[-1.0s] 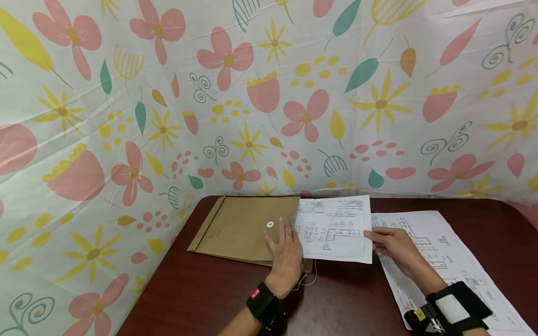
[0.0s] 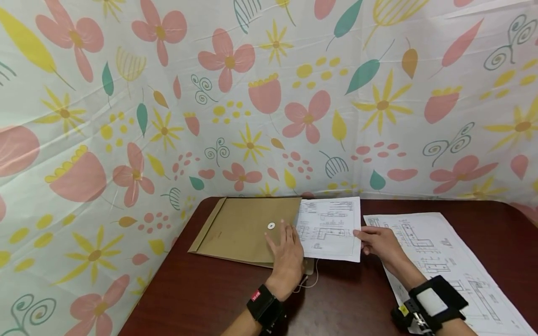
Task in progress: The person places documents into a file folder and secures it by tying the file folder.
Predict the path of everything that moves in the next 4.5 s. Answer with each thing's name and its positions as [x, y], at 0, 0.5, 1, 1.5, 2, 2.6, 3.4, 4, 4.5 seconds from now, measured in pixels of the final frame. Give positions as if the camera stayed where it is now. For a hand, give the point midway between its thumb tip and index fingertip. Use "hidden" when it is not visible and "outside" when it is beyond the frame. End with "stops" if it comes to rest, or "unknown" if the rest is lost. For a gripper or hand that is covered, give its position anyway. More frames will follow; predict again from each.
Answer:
white technical drawing sheet: [324, 229] [319, 229] [316, 229] [312, 229] [307, 228] [302, 221] hidden hidden hidden
right hand: [363, 230] [349, 229] [337, 229] [329, 228] [320, 225] [309, 226] [302, 231] [301, 232] [322, 230]

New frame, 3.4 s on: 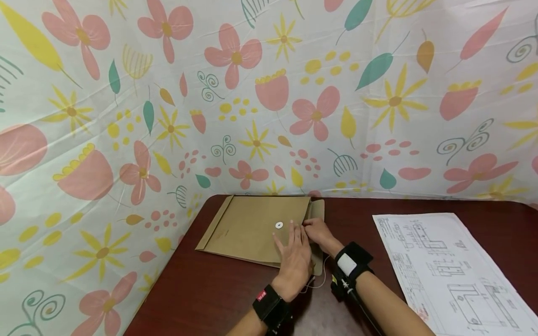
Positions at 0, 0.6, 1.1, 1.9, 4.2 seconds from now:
white technical drawing sheet with red stamp: [449, 271] [449, 271] [449, 271] [449, 271] [429, 270]
left hand: [317, 245] [317, 246] [323, 247] [358, 251] [392, 260]
right hand: [309, 231] [308, 232] [330, 230] [435, 223] unknown

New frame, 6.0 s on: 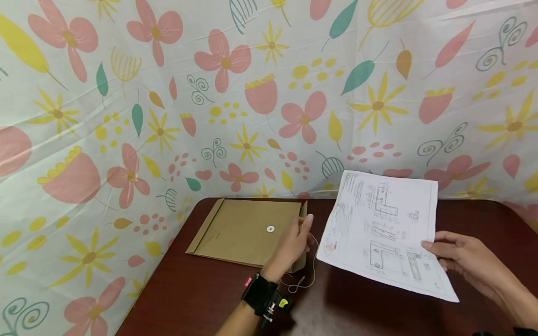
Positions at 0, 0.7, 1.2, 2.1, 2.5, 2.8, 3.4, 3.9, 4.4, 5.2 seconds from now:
white technical drawing sheet with red stamp: [387, 231] [372, 217] [363, 211] [349, 201] [340, 194] [334, 195] [338, 209] [340, 216] [357, 215] [387, 206]
left hand: [320, 222] [308, 212] [304, 220] [302, 217] [294, 212] [289, 215] [288, 223] [292, 226] [289, 226] [316, 258]
right hand: [427, 242] [409, 242] [381, 241] [357, 239] [403, 237] [439, 222] [421, 207] [409, 224] [425, 227] [458, 226]

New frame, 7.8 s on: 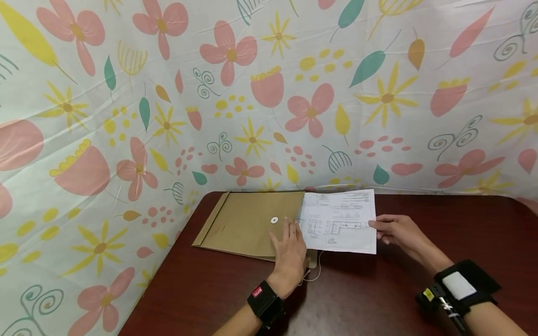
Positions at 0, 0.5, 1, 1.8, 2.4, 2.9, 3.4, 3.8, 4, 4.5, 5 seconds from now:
white technical drawing sheet with red stamp: [330, 222] [324, 219] [317, 219] [306, 218] [302, 213] hidden hidden hidden hidden hidden hidden
left hand: [311, 241] [312, 242] [312, 242] [313, 241] [313, 241] [313, 242] [315, 234] [300, 215] [287, 205] [281, 197] [283, 204]
right hand: [377, 221] [356, 217] [338, 216] [316, 216] [309, 218] [308, 221] [321, 216] [329, 232] [331, 243] [322, 265] [315, 268]

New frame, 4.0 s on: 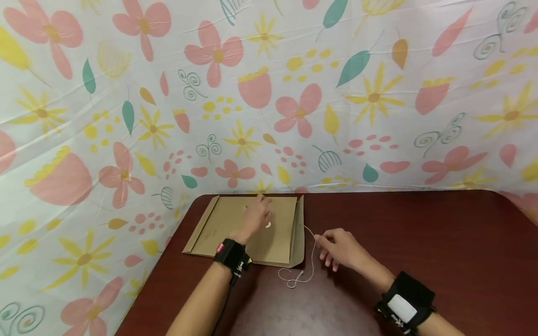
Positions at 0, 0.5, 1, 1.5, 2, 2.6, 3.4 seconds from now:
brown string-tie file folder: [245, 230] [245, 230] [245, 230] [246, 229] [247, 229] [255, 217] [292, 181]
left hand: [279, 206] [272, 198] [274, 205] [274, 204] [268, 199] [257, 174] [256, 159]
right hand: [323, 243] [314, 266] [308, 269] [304, 271] [310, 268] [334, 219] [378, 130]

